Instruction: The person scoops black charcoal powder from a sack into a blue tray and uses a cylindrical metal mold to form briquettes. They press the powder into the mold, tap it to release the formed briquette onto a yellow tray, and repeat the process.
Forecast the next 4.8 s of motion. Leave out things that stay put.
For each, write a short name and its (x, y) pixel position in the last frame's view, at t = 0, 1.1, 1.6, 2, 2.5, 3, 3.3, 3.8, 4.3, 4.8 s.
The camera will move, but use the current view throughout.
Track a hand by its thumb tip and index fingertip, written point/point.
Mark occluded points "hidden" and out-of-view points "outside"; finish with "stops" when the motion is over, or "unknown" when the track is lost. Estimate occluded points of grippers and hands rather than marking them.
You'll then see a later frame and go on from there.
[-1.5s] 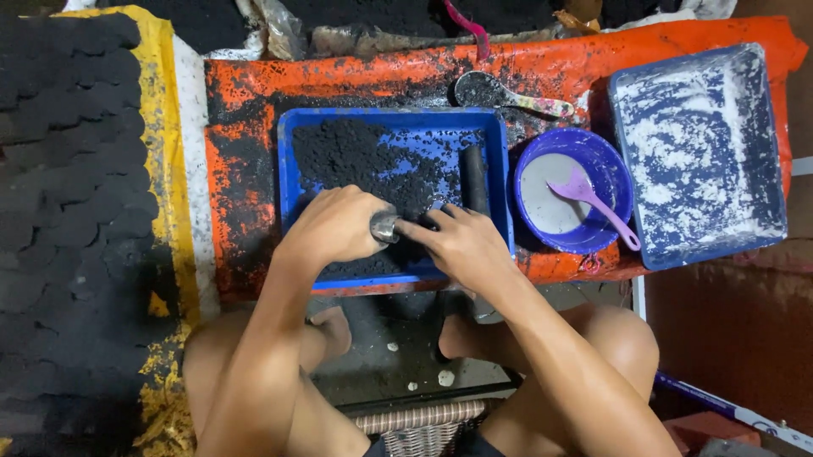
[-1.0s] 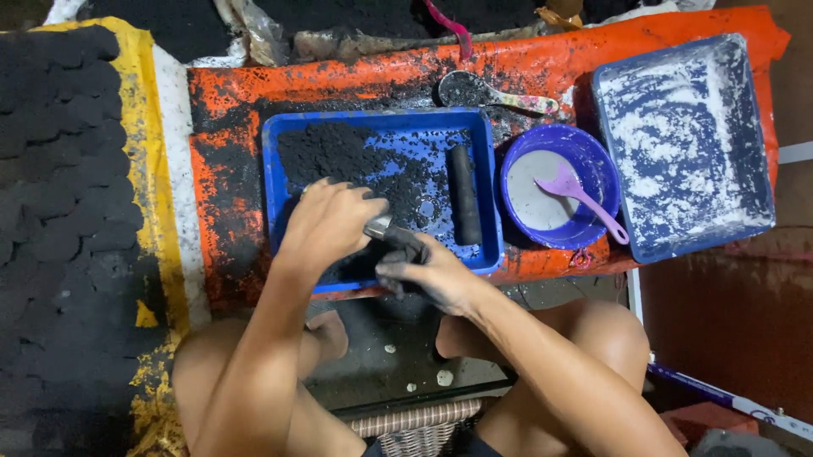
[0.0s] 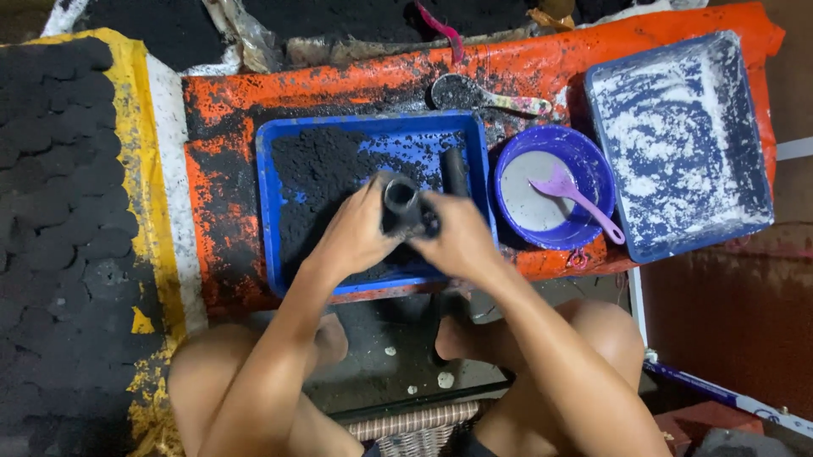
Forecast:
cylindrical metal mold: (399, 206) (506, 148) (489, 154) (482, 156) (474, 159) (473, 163) (481, 158) (468, 167) (429, 199) (432, 197)
left hand: (413, 226)/(402, 188) (443, 249)/(446, 213) (429, 241)/(422, 209) (423, 238)/(419, 195) (404, 226)/(405, 205) (402, 198)/(396, 180) (433, 216)/(447, 182) (394, 227)/(390, 189) (355, 240)/(360, 204) (346, 239)/(348, 200)
right hand: (403, 239)/(409, 208) (480, 173)/(497, 159) (475, 186)/(489, 166) (472, 190)/(480, 168) (462, 192)/(477, 175) (467, 198)/(479, 177) (469, 191)/(481, 170) (462, 207)/(480, 172) (438, 229)/(445, 199) (431, 218)/(437, 191)

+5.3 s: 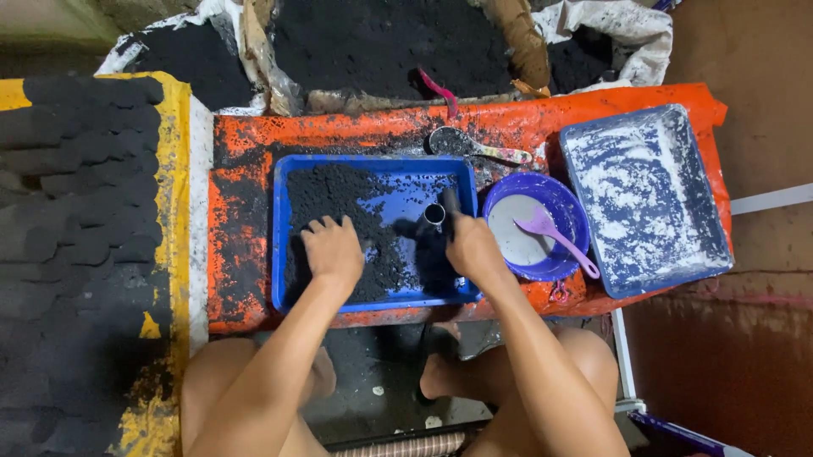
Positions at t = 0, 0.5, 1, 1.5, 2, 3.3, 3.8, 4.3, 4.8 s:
cylindrical metal mold: (436, 218) (431, 222) (431, 222) (439, 219) (463, 189) stops
pink plastic scoop: (440, 90) (440, 90) (440, 90) (440, 90) (440, 90) (428, 76) (442, 61) (370, 56) (348, 55)
left hand: (360, 256)/(344, 222) (422, 227)/(410, 199) (417, 209)/(427, 195) (360, 191)/(364, 180) (349, 202)/(360, 190) (345, 214)/(352, 224) (362, 221)/(362, 212) (356, 218)/(364, 206) (357, 215)/(364, 206)
right hand: (453, 237)/(449, 231) (470, 189)/(469, 180) (443, 208)/(432, 188) (433, 235)/(438, 212) (462, 212)/(482, 203) (449, 92)/(450, 101) (471, 71)/(465, 56) (389, 69)/(382, 56) (361, 73)/(358, 70)

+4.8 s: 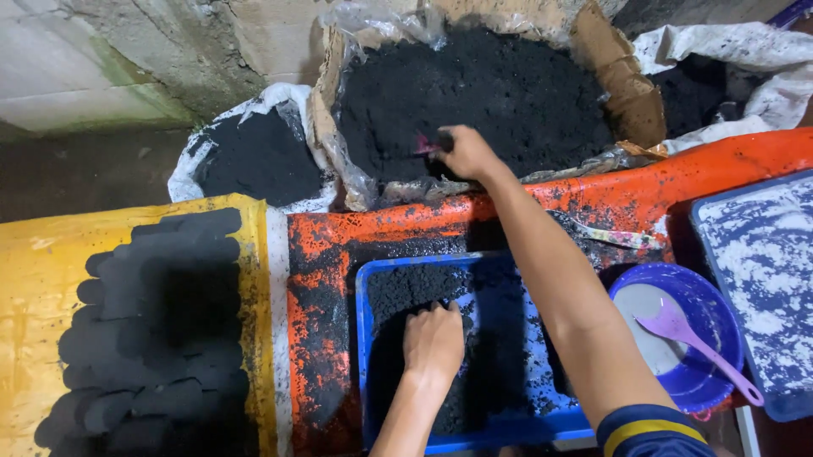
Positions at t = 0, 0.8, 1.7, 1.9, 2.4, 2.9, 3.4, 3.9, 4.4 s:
pink plastic scoop: (431, 147) (546, 312) outside outside outside (549, 367) (599, 268) (567, 232) (582, 240)
left hand: (446, 324)/(451, 308) (435, 338)/(421, 316) (470, 375)/(456, 332) (455, 351)/(447, 319) (431, 441)/(422, 365) (426, 405)/(437, 355) (444, 376)/(444, 339) (444, 355)/(452, 322) (439, 427)/(425, 346)
right hand: (439, 153)/(434, 148) (555, 305)/(557, 288) (583, 359)/(585, 337) (520, 387)/(521, 357) (439, 429)/(440, 370) (546, 337)/(542, 324) (601, 268)/(601, 260) (597, 240)/(593, 237) (439, 445)/(448, 347)

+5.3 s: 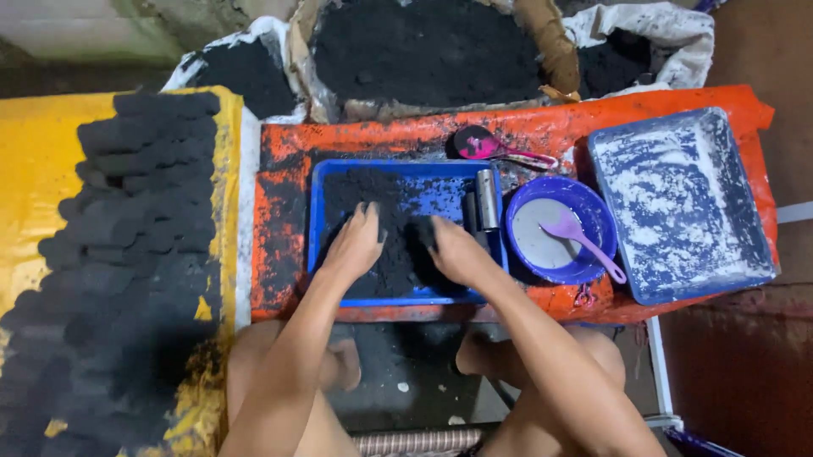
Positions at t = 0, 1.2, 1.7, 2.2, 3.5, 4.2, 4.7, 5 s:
left hand: (379, 234)/(373, 207) (387, 203)/(367, 171) (389, 265)/(371, 213) (364, 299)/(362, 245) (371, 228)/(372, 209) (369, 221)/(372, 206) (351, 218)/(345, 197) (401, 233)/(370, 202)
right hand: (429, 246)/(428, 227) (402, 246)/(413, 195) (394, 267)/(387, 223) (420, 301)/(410, 229) (425, 223)/(425, 218) (421, 212)/(421, 210) (393, 252)/(383, 220) (410, 276)/(420, 215)

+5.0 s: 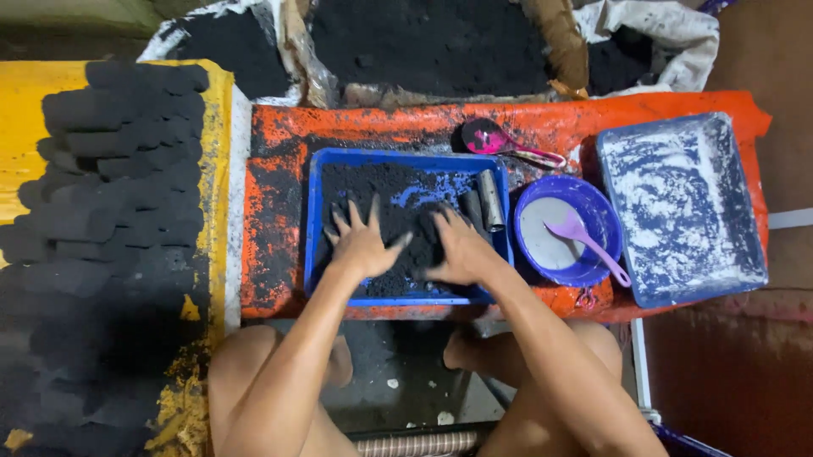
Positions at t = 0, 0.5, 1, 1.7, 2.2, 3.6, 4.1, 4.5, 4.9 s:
left hand: (410, 233)/(375, 198) (391, 245)/(394, 223) (404, 223)/(392, 193) (401, 190)/(401, 178) (387, 195)/(394, 186) (390, 225)/(395, 199) (386, 268)/(397, 222) (380, 248)/(392, 218) (407, 233)/(398, 202)
right hand: (417, 277)/(426, 213) (431, 257)/(417, 230) (428, 215)/(427, 204) (450, 193)/(449, 193) (448, 206)/(447, 202) (414, 247)/(410, 210) (423, 269)/(415, 225) (425, 249)/(418, 226) (446, 215)/(446, 208)

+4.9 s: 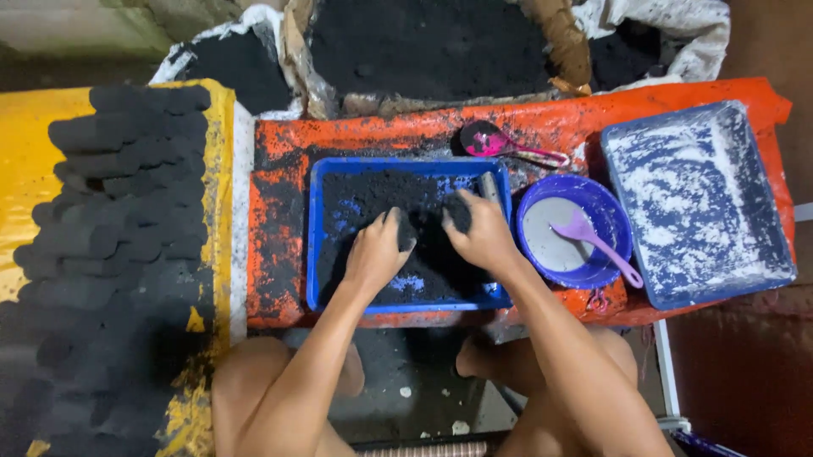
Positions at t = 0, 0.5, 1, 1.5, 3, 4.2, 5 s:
left hand: (408, 240)/(398, 210) (403, 210)/(404, 189) (398, 204)/(389, 186) (383, 211)/(391, 187) (375, 206)/(384, 181) (411, 244)/(410, 221) (390, 206)/(396, 194)
right hand: (445, 221)/(445, 214) (455, 197)/(456, 196) (448, 193)/(451, 206) (455, 197)/(456, 202) (404, 249)/(398, 219) (461, 189)/(465, 198) (449, 187)/(452, 199)

